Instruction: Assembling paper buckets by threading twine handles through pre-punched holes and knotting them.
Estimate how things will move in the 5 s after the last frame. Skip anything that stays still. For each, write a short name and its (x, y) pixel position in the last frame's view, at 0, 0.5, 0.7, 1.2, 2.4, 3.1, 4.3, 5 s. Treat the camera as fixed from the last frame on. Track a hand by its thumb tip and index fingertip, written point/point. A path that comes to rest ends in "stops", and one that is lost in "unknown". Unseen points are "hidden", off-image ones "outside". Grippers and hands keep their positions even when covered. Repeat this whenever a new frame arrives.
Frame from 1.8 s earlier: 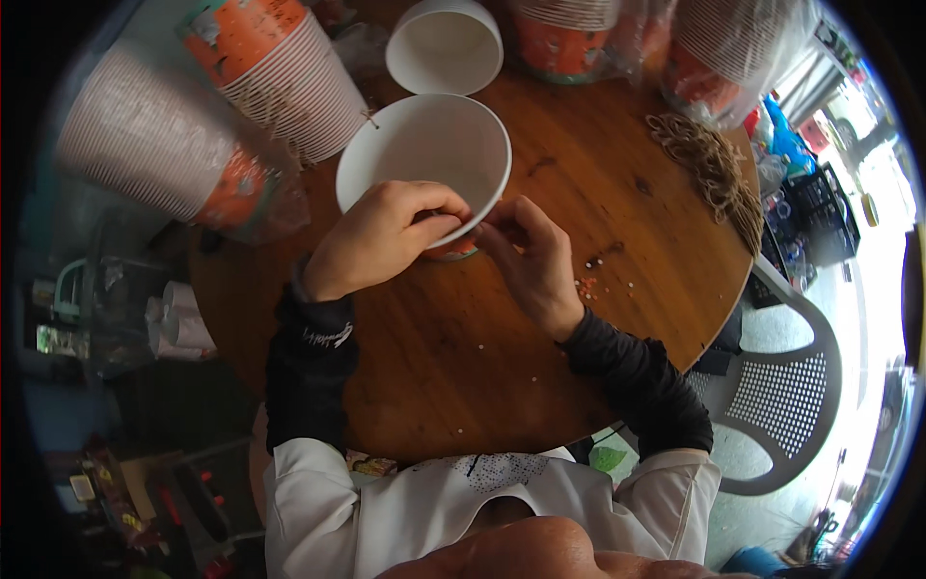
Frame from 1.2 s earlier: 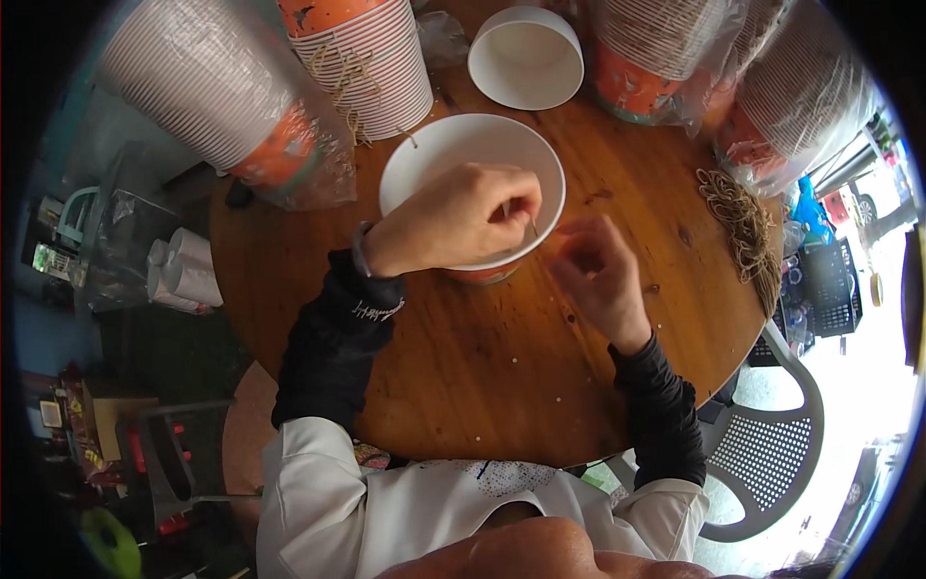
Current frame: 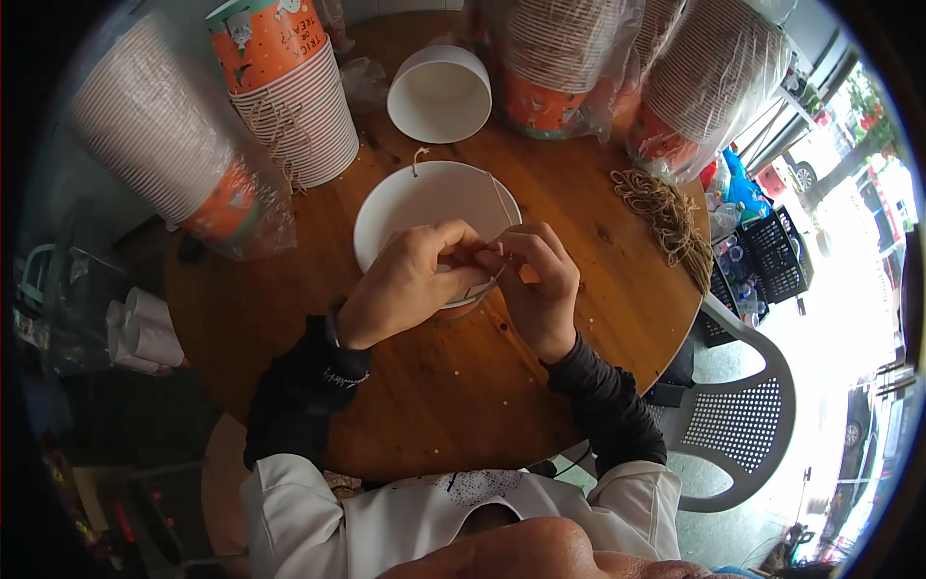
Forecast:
tan twine strand: (505, 213) (490, 223) (494, 263) (499, 250) (444, 207) (411, 248) (442, 223) (441, 219)
left hand: (487, 271)/(485, 252) (485, 247)/(489, 243) (492, 259)/(498, 254) (489, 246)/(491, 242) (425, 208)/(422, 209) (427, 202)/(435, 212) (430, 222)/(440, 210) (434, 214)/(429, 200)
right hand: (490, 258)/(498, 243) (481, 274)/(502, 224) (479, 284)/(492, 222) (515, 259)/(525, 242) (447, 268)/(443, 255) (424, 198)/(415, 181) (452, 214)/(455, 207) (455, 215)/(458, 208)

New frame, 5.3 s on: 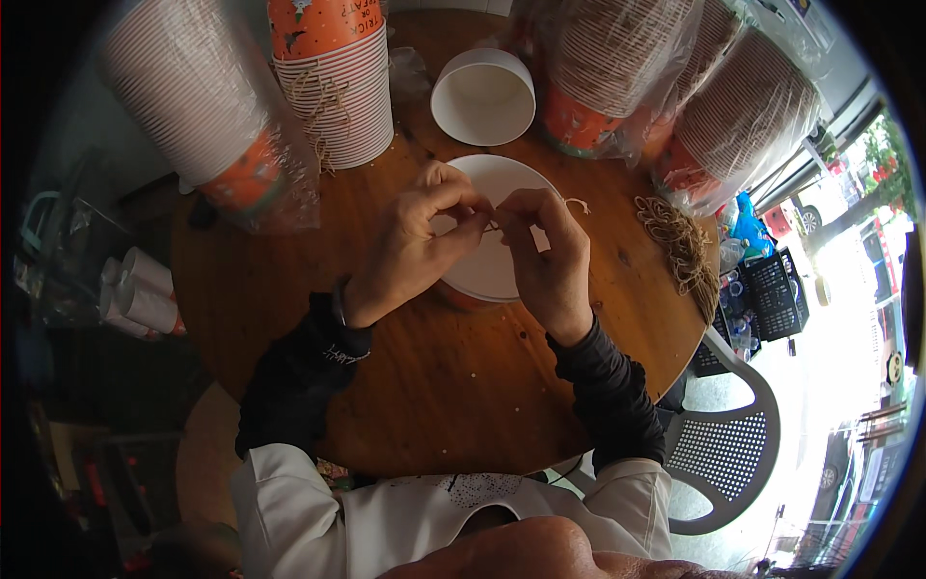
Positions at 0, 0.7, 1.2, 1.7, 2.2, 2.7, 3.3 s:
orange paper bucket with white interior: (486, 234) (480, 241) (486, 235) (485, 234) (480, 246) (523, 239) (516, 216)
tan twine strand: (491, 226) (473, 241) (493, 226) (492, 232) (493, 224) (520, 229) (518, 238)
left hand: (481, 216)/(486, 206) (474, 211)/(483, 215) (469, 235)/(472, 227) (465, 256)/(463, 247) (475, 223)/(479, 213) (472, 260)/(465, 256) (482, 263)/(482, 252)
right hand: (506, 218)/(509, 209) (494, 229)/(494, 212) (514, 213)/(518, 202) (524, 201)/(527, 198) (511, 236)/(509, 219) (605, 188)/(606, 180) (600, 212)/(599, 205)

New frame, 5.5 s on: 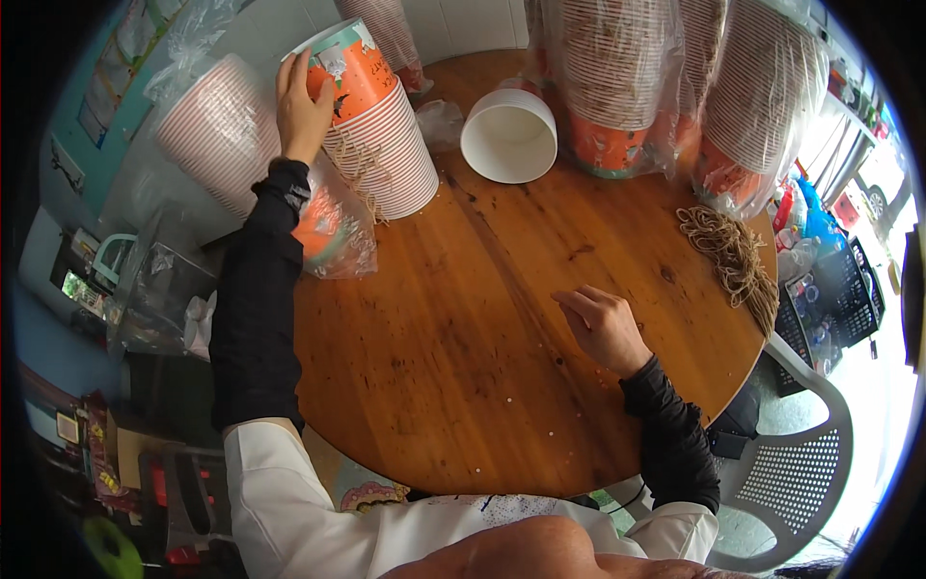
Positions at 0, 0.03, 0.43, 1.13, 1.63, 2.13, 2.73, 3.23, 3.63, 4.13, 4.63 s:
orange paper bucket with white interior: (509, 139) (509, 139) (509, 139) (518, 140) (521, 146) (515, 190) (485, 228) (467, 207) (469, 207) (478, 204) (479, 210)
bundle of tan twine: (732, 258) (732, 258) (732, 258) (732, 258) (732, 258) (732, 258) (736, 254) (636, 287) (635, 275) (719, 213) (690, 253)
left hand: (330, 75)/(316, 49) (341, 82)/(327, 54) (464, 164)/(450, 138) (484, 166)/(481, 158) (487, 173)/(490, 168) (473, 174)/(448, 146) (441, 233)/(437, 223) (436, 239)/(438, 257) (445, 241)/(443, 264) (444, 241)/(443, 264) (461, 266)/(443, 288)
right hand: (573, 309)/(564, 299) (575, 306)/(566, 296) (589, 201)/(589, 189) (562, 131)/(573, 124) (567, 138)/(574, 127) (566, 188)/(565, 170) (737, 249)/(748, 242) (680, 290)/(681, 273) (683, 231)/(681, 220) (776, 204)/(781, 198) (684, 269)/(685, 261)

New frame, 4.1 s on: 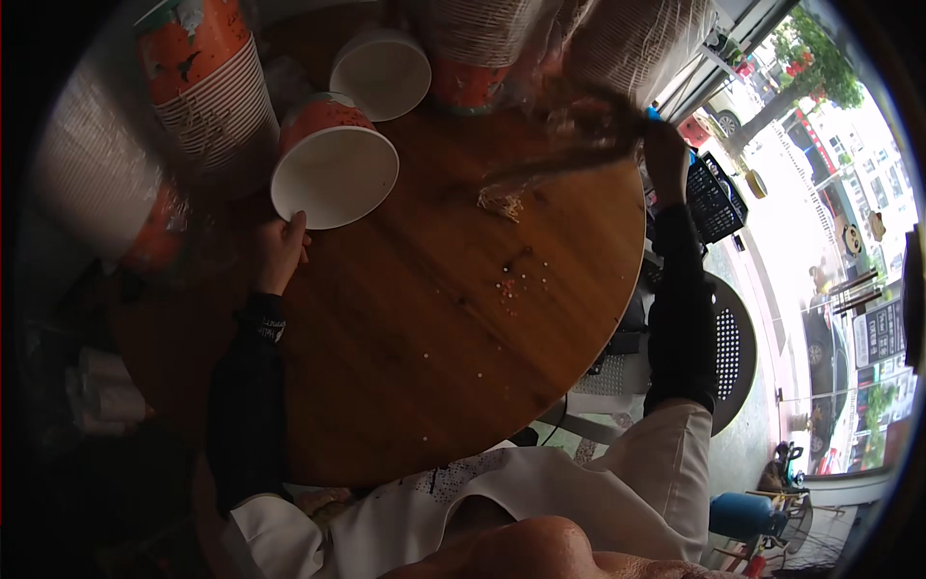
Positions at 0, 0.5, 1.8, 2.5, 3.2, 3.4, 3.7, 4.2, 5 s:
orange paper bucket with white interior: (334, 164) (336, 169) (414, 127) stops
bundle of tan twine: (582, 139) (558, 177) (557, 183) (553, 189) (484, 212) (484, 212) (500, 199) (629, 76) (598, 108)
left hand: (301, 212)/(304, 239) (325, 235)/(310, 264) (336, 247)/(320, 265) (341, 244)/(323, 261) (349, 240)/(336, 253) (345, 243)/(333, 252) (352, 243)/(339, 253) stops
right hand: (638, 128)/(643, 123) (552, 193)/(552, 186) (610, 192)/(607, 174) (609, 183)/(613, 197) (554, 179)/(550, 167) (515, 201)/(511, 192) (487, 213)/(486, 206) (673, 51)/(661, 33) (653, 60)/(643, 42)

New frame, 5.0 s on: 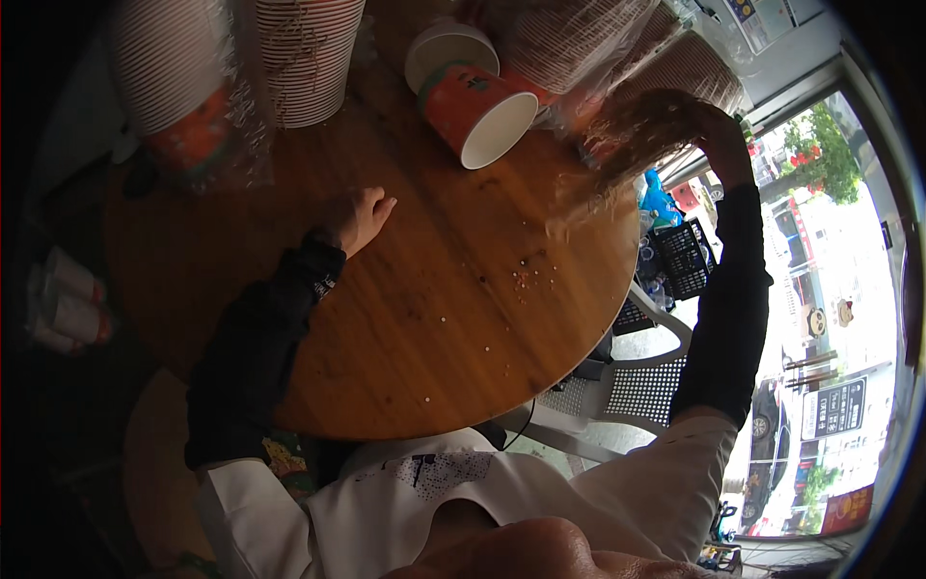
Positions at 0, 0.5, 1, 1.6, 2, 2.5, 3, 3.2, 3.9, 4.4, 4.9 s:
bundle of tan twine: (632, 148) (570, 201) (586, 200) stops
tan twine strand: hidden hidden hidden (518, 210) (460, 214) (525, 214) (455, 224) (452, 223) (455, 223) (467, 210) (486, 234)
left hand: (394, 198)/(375, 203) (393, 196)/(372, 205) (466, 204)/(465, 199) (496, 202)/(491, 197) (377, 210)/(376, 213) (444, 208)/(446, 202) (447, 194)/(436, 227) (446, 205)/(431, 225) (445, 213)/(436, 229) (450, 205)/(462, 200) (469, 177)/(484, 168)
right hand: (688, 122)/(684, 105) (625, 228)/(627, 223) (538, 194)/(537, 188) (533, 200)/(533, 177) (548, 195)/(547, 175) (451, 221)/(447, 217) (461, 225)/(459, 229) (460, 227)/(459, 229) (458, 230)/(458, 229) (474, 216)/(471, 215) (489, 194)/(485, 198)

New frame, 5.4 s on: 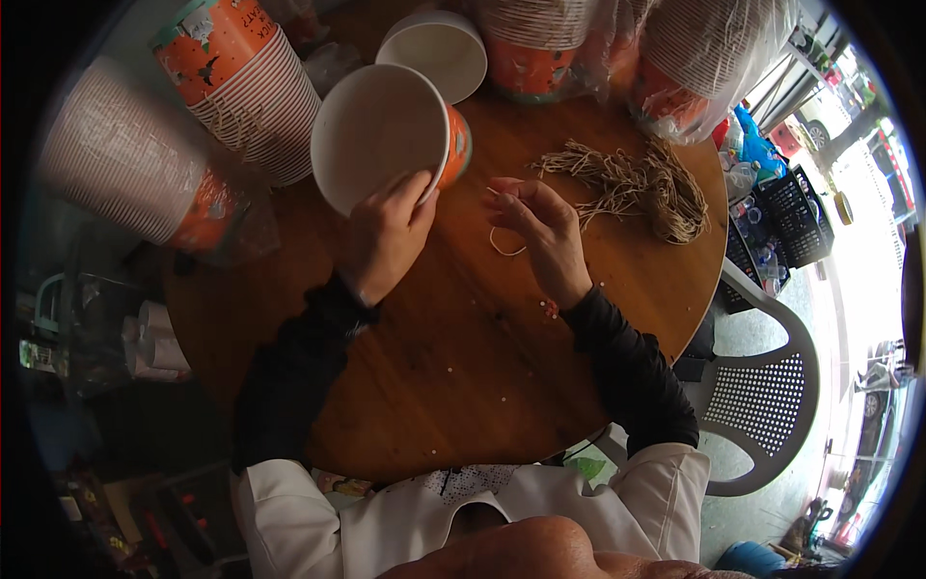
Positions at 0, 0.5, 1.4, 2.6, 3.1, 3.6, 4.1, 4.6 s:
orange paper bucket with white interior: (391, 142) (408, 182) (405, 181) (401, 162) (414, 168) (392, 183) (406, 178) (416, 177)
tan twine strand: (496, 243) (468, 218) (465, 220) (426, 207) (540, 234) (464, 214) (491, 272) (477, 260)
left hand: (436, 192)/(434, 174) (441, 239)/(443, 193) (444, 241)/(454, 195) (410, 203)/(415, 200) (443, 210)/(447, 208) (401, 188)/(408, 175) (463, 245)/(466, 244) (457, 227)/(467, 228)
right hand: (508, 195)/(500, 195) (477, 226)/(480, 218) (474, 231)/(475, 222) (474, 235)/(469, 178) (446, 246)/(440, 217) (523, 217)/(519, 199) (488, 229)/(481, 211) (485, 251)/(480, 223)

